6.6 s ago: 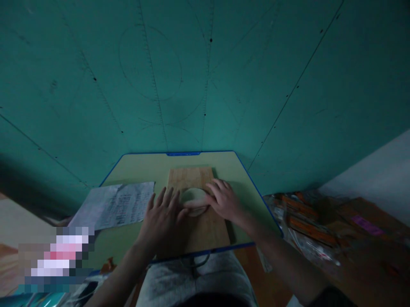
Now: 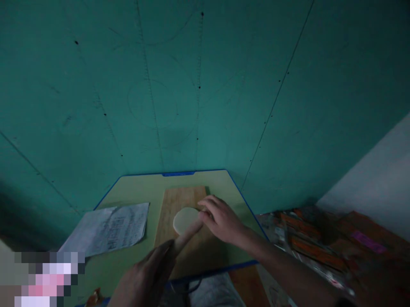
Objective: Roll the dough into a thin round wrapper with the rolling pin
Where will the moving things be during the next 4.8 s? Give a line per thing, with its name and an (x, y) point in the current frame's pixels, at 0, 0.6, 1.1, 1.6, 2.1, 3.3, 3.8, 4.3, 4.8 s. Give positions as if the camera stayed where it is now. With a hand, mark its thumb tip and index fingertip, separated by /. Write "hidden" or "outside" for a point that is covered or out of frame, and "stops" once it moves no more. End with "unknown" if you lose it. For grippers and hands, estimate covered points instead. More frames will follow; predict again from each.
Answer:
wooden rolling pin: (186, 235) (186, 224) (191, 224) (179, 231) (195, 227) (187, 233) (203, 226) (187, 232) (196, 225)
left hand: (171, 260)/(178, 246) (184, 261)/(199, 232) (212, 261)/(217, 242) (184, 269)/(194, 248) (223, 269)/(223, 248) (203, 262)/(204, 253) unknown
right hand: (201, 211)/(196, 206) (184, 198)/(176, 198) (185, 200)/(182, 193) (165, 206)/(164, 203) (189, 202)/(185, 193) (182, 206)/(180, 198) (198, 207)/(192, 197) (175, 207)/(173, 200) (191, 203)/(186, 195)

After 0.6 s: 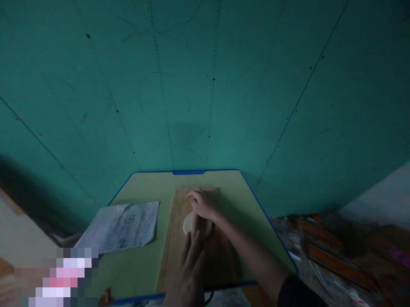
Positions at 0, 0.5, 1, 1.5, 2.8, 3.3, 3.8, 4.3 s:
wooden rolling pin: (195, 228) (201, 228) (188, 235) (205, 232) (196, 237) (213, 230) (196, 236) (206, 230)
left hand: (193, 268)/(210, 240) (223, 273)/(229, 251) (192, 276)/(204, 255) (235, 283)/(235, 258) (214, 273)/(214, 261) unknown
right hand: (194, 199)/(186, 199) (195, 202)/(191, 194) (174, 207)/(173, 203) (198, 204)/(194, 194) (191, 207)/(190, 198) (208, 210)/(201, 198) (184, 208)/(183, 200) (201, 206)/(196, 196)

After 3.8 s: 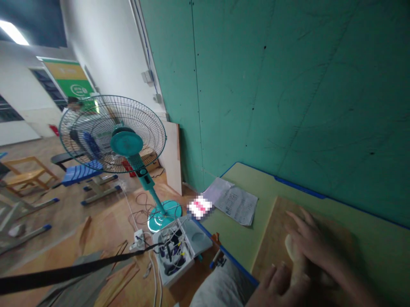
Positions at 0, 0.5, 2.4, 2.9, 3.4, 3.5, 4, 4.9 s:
wooden rolling pin: (299, 266) (322, 274) (285, 248) (284, 247) (293, 248) (292, 248) (306, 260) (316, 262)
right hand: (288, 223)/(285, 213) (320, 238)/(310, 220) (332, 269)/(328, 247) (332, 269)/(328, 247) (333, 266)/(324, 244) (336, 268)/(324, 246) outside/(349, 294) (345, 297)/(340, 271)

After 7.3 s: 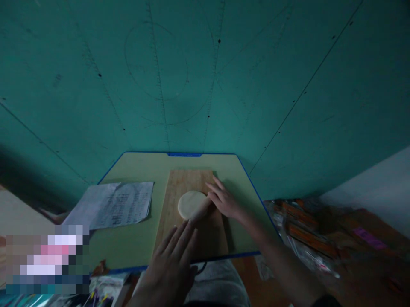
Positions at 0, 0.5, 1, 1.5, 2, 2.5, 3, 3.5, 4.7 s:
wooden rolling pin: (197, 217) (179, 201) (188, 212) (190, 193) (190, 209) (191, 199) (190, 188) (189, 202) (167, 187)
left hand: (187, 261)/(199, 232) (168, 206)/(165, 187) (172, 224)/(170, 204) (180, 182)/(176, 175) (180, 219)/(176, 198) (181, 193)/(176, 181) (183, 179)/(182, 176) (178, 207)/(181, 195) (152, 206)/(155, 207)
right hand: (207, 192)/(204, 184) (192, 181)/(193, 182) (205, 225)/(204, 202) (201, 187)/(200, 177) (206, 217)/(203, 199) (197, 206)/(198, 185) (199, 172)/(199, 174) (204, 205)/(198, 195) (198, 192)/(189, 186)

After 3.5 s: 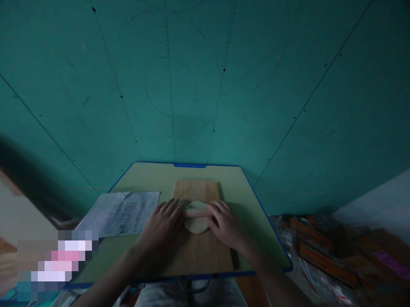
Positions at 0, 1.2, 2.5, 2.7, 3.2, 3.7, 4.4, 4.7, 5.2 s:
wooden rolling pin: (193, 213) (173, 197) (177, 200) (180, 199) (185, 202) (191, 208) (194, 208) (192, 213) (196, 212)
left hand: (182, 218)/(186, 205) (158, 216)/(160, 217) (162, 217)/(163, 212) (162, 217)/(163, 212) (166, 221)/(169, 214) (183, 214)/(184, 205) (190, 213)/(185, 205) (168, 222)/(170, 206) (150, 222)/(154, 216)
right hand: (208, 217)/(203, 206) (202, 203)/(194, 197) (201, 210)/(195, 208) (196, 210)/(192, 209) (219, 198)/(212, 191) (209, 208)/(205, 202) (207, 212)/(209, 199) (211, 224)/(210, 209) (216, 219)/(212, 213)

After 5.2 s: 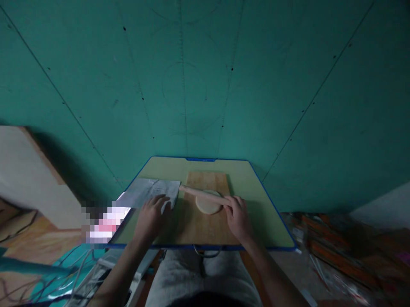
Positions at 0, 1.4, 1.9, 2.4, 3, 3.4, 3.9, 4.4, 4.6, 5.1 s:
wooden rolling pin: (208, 197) (211, 195) (207, 202) (206, 191) (204, 190) (209, 203) (207, 205) (206, 209) (204, 207) (208, 209)
left hand: (171, 203)/(173, 199) (201, 192)/(198, 185) (196, 214)/(192, 196) (201, 193)/(196, 189) (201, 192)/(192, 184) (206, 231)/(205, 210) (207, 230)/(212, 209) (210, 234)/(217, 220) (214, 234)/(219, 223) (222, 250)/(222, 221)
right hand: (226, 204)/(223, 198) (226, 195)/(224, 187) (220, 215)/(221, 198) (217, 180)/(218, 182) (210, 180)/(212, 181) (222, 198)/(219, 191) (206, 187)/(201, 182) (201, 186)/(198, 182) stops

